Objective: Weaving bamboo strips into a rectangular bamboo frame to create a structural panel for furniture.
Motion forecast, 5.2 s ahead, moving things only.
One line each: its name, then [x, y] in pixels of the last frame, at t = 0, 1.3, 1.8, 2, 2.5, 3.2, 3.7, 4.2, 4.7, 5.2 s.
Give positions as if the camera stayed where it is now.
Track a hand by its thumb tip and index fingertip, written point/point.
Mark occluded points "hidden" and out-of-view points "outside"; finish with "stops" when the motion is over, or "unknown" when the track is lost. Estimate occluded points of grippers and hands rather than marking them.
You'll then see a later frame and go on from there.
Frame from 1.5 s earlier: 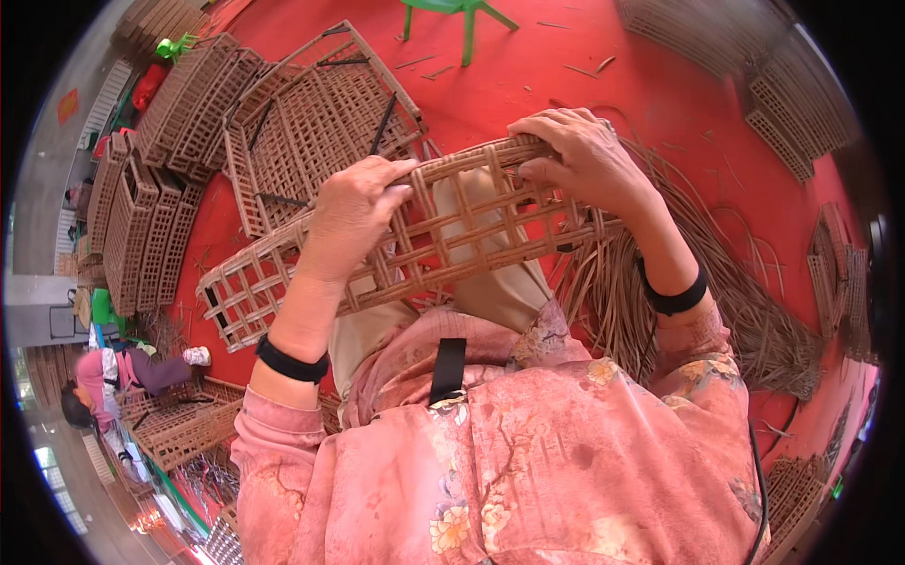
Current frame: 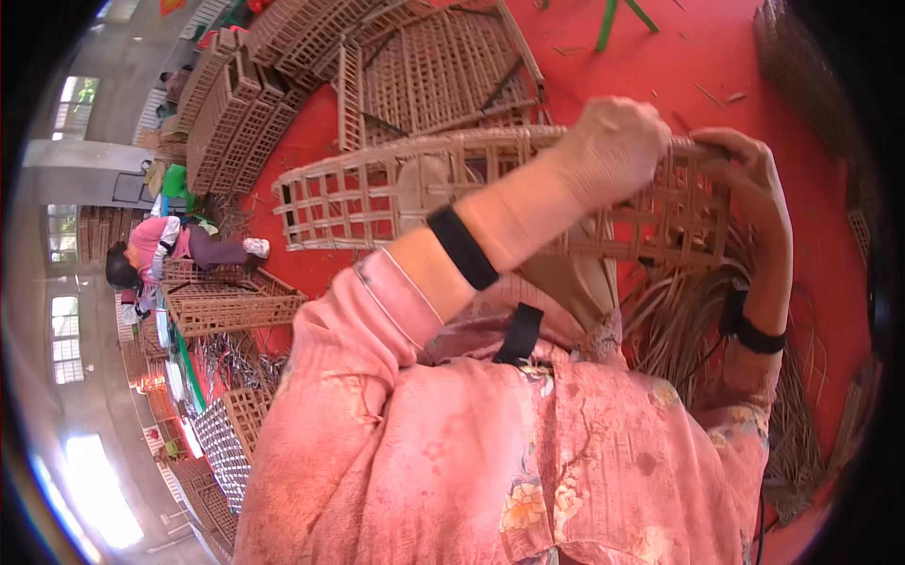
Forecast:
rectangular woven bamboo frame: [502, 191] [534, 143] [495, 167] [520, 186] [484, 173] [496, 149] [500, 134] [515, 115] stops
left hand: [653, 152]/[648, 142] [622, 86]/[629, 76] [620, 131]/[612, 112] [477, 146]/[498, 140] [333, 150]/[334, 137] [374, 203]/[359, 182] [361, 192]/[350, 171] [501, 167]/[508, 139] [513, 171]/[516, 138] [532, 159]/[538, 136]
right hand: [706, 163]/[695, 141] [698, 95]/[675, 81] [738, 123]/[715, 114] [751, 161]/[731, 150] [712, 239]/[694, 229] [663, 217]/[657, 207] [664, 203]/[662, 207] [656, 196]/[654, 184] [657, 183]/[658, 180] [651, 169]/[653, 165]

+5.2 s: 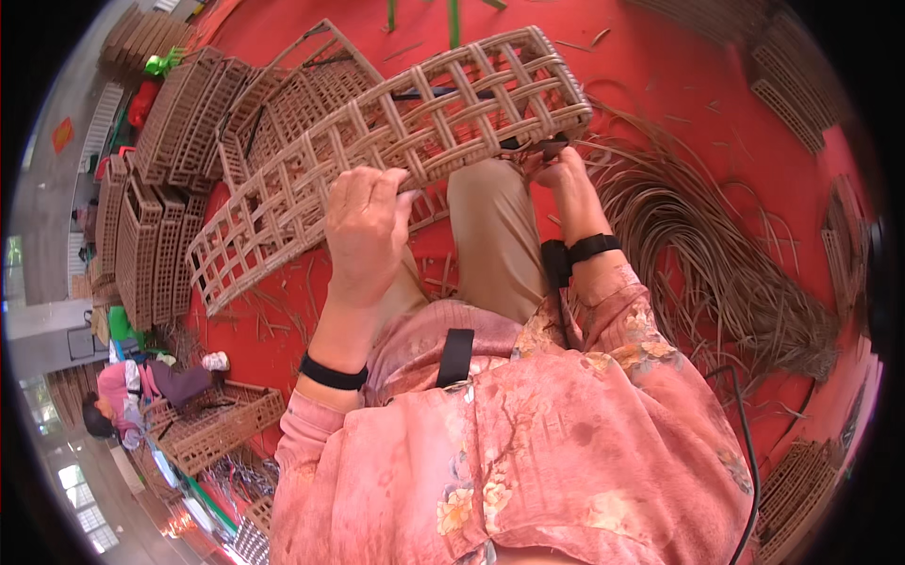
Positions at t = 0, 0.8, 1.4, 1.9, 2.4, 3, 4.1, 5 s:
rectangular woven bamboo frame: [382, 153] [390, 172] [468, 77] [611, 48] [505, 77] [349, 180] [482, 165] [506, 186]
bunch of long bamboo strips: hidden hidden hidden [365, 181] [365, 181] [365, 181] [365, 181] [348, 221]
left hand: [407, 197]/[402, 175] [525, 168]/[530, 140] [565, 73]/outside [352, 119]/[343, 109] [552, 201]/[481, 21] [184, 347]/[159, 334] [307, 289]/[301, 253] [302, 272]/[291, 257]
right hand: [538, 145]/[538, 141] [526, 174]/[522, 156] [666, 86]/[660, 79] outside [311, 233]/[308, 218] [661, 119]/[606, 106] [739, 141]/[718, 133] [661, 240]/[656, 242]

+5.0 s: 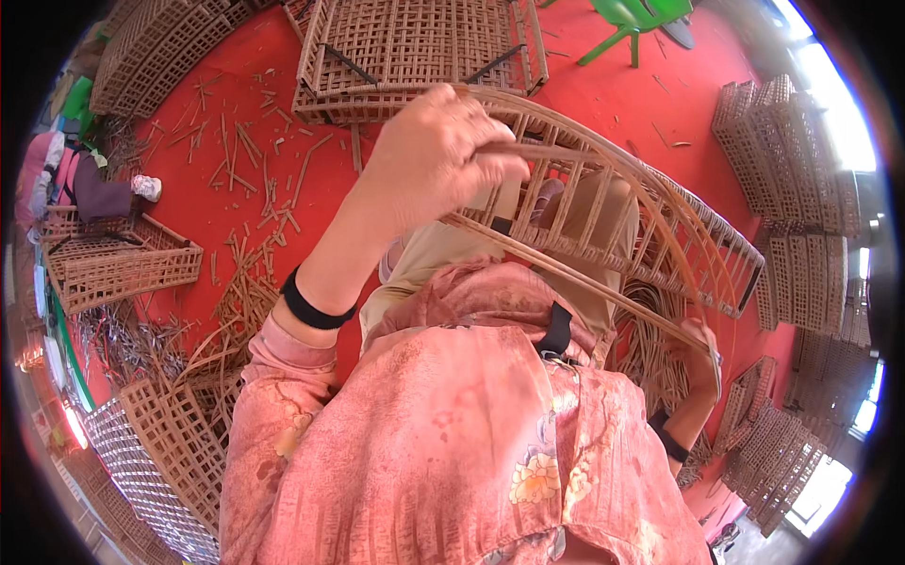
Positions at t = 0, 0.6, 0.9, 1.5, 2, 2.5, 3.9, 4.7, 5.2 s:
rectangular woven bamboo frame: [594, 205] [590, 197] [590, 197] [590, 197] [590, 197] [590, 197] [580, 189] [600, 203] [600, 203]
bunch of long bamboo strips: [566, 153] [207, 180] [345, 177] [401, 193] [495, 224] [453, 160] [342, 147] [652, 222] [620, 235]
left hand: [514, 158]/[502, 131] [120, 178]/[134, 166] [282, 209]/[302, 208] [431, 230]/[414, 171] [483, 241]/[501, 196] [511, 255]/[533, 220] [249, 141]/[284, 108] [647, 213]/[652, 203] [614, 226]/[591, 231]
right hand: [688, 320]/[677, 319] [624, 312]/[616, 271] [572, 255]/[576, 214] unknown

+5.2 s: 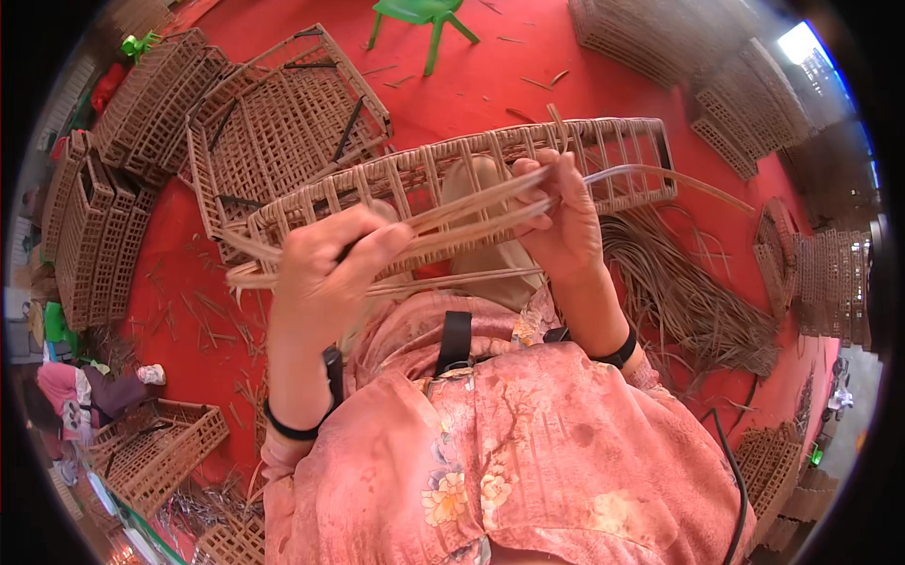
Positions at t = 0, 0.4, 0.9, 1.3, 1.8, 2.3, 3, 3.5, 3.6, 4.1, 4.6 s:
bunch of long bamboo strips: [460, 219] [385, 240] [280, 258] [221, 315] [209, 309] [215, 301] [211, 284] [224, 289] [227, 284] [242, 279] [271, 255]
left hand: [396, 232]/[390, 248] [174, 320]/[190, 345] [131, 357]/[125, 345] [274, 317]/[252, 276] [264, 314]/[261, 298] [283, 289]/[276, 280] [278, 236]/[269, 223] [334, 232]/[330, 220] [321, 235]/[315, 228] [338, 235]/[326, 228] [369, 209]/[364, 190]
right hand: [571, 154]/[547, 158] [541, 137]/[515, 175] [305, 179]/[309, 218] [267, 375]/[266, 366] [269, 287]/[271, 262] [306, 250]/[317, 255] [323, 229]/[343, 226] [378, 206]/[380, 207] [378, 211]/[374, 207] [368, 223]/[354, 201] [413, 184]/[410, 172]

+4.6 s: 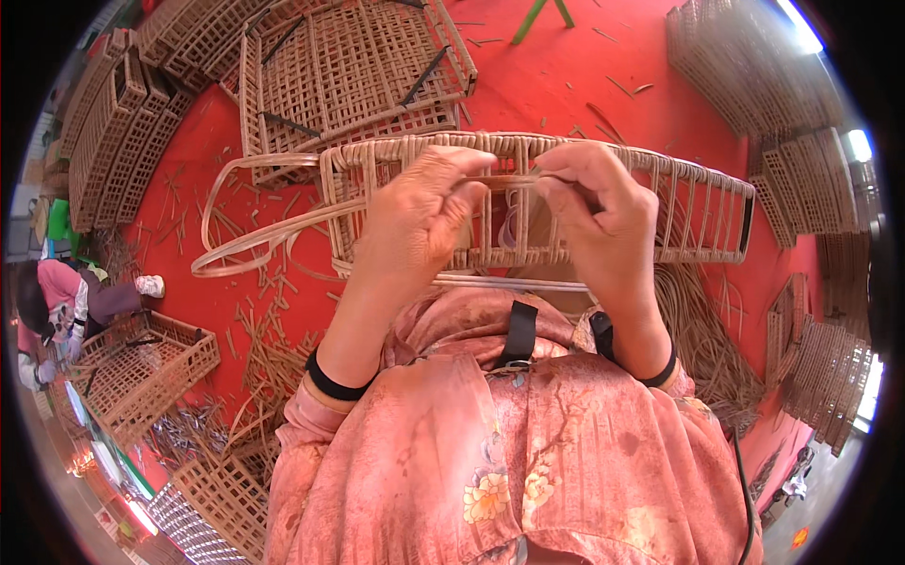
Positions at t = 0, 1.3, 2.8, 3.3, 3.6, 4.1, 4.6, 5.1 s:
rectangular woven bamboo frame: [537, 205] [537, 205] [586, 207] [617, 211] [628, 210] [649, 212] [643, 206] [652, 205]
bunch of long bamboo strips: [346, 208] [441, 194] [534, 186] [577, 187] [574, 188] [615, 193] [597, 193] [602, 191]
left hand: [482, 187]/[483, 164] [563, 190]/[564, 169] [616, 191]/[611, 185] [652, 196]/[651, 180] [661, 204]/[661, 188] [699, 207]/[697, 198] [689, 193]/[688, 185] [693, 198]/[694, 187]
right hand: [546, 179]/[548, 165] [613, 192]/[617, 172] [634, 205]/[637, 208] [684, 203]/[676, 209] [668, 212]/[667, 215] [731, 204]/[720, 202] [698, 204]/[690, 217] [717, 198]/[708, 202]

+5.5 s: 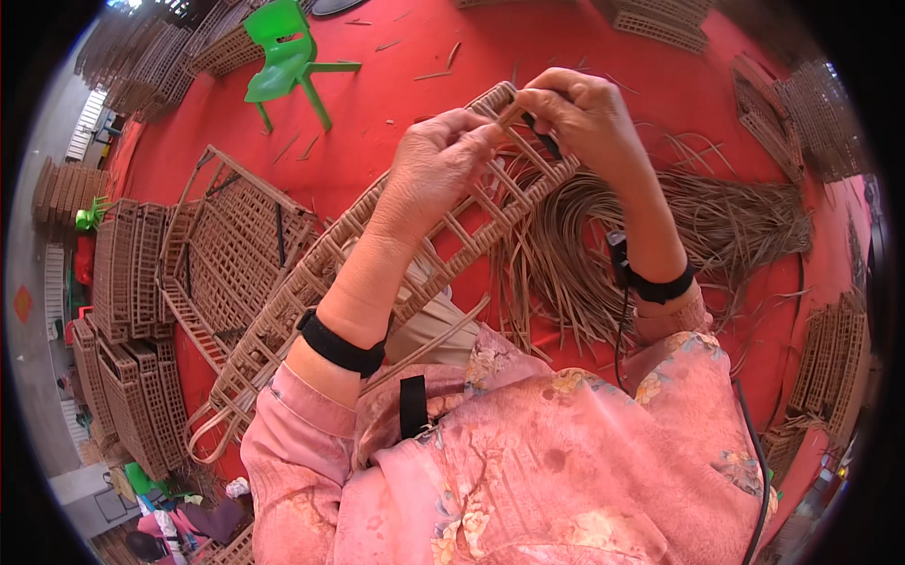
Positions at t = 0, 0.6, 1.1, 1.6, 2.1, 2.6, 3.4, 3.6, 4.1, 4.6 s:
rectangular woven bamboo frame: [396, 254] [395, 248] [327, 321] [363, 300] [356, 303] [341, 304] [351, 293] [359, 291] [372, 281] [385, 263]
bunch of long bamboo strips: [382, 254] [388, 239] [346, 291] [407, 235] [375, 257] [368, 251] [386, 239] [400, 252] [407, 233] [430, 208]
left hand: [490, 133]/[497, 135] [483, 137]/[476, 131] [489, 224]/[468, 204] [249, 398]/[242, 394] [277, 396]/[251, 391] [295, 363]/[265, 355] [335, 336]/[302, 323] [359, 349]/[330, 332] [395, 304]/[363, 283] [398, 310]/[359, 282]
right hand: [525, 94]/[523, 102] [498, 127]/[524, 153] [561, 78]/[549, 69] [670, 48]/[664, 42] [670, 47]/[666, 46] [667, 51]/[666, 59] [663, 67]/[661, 71] [662, 69]/[660, 73] [657, 75]/[655, 82] [647, 65]/[641, 71]

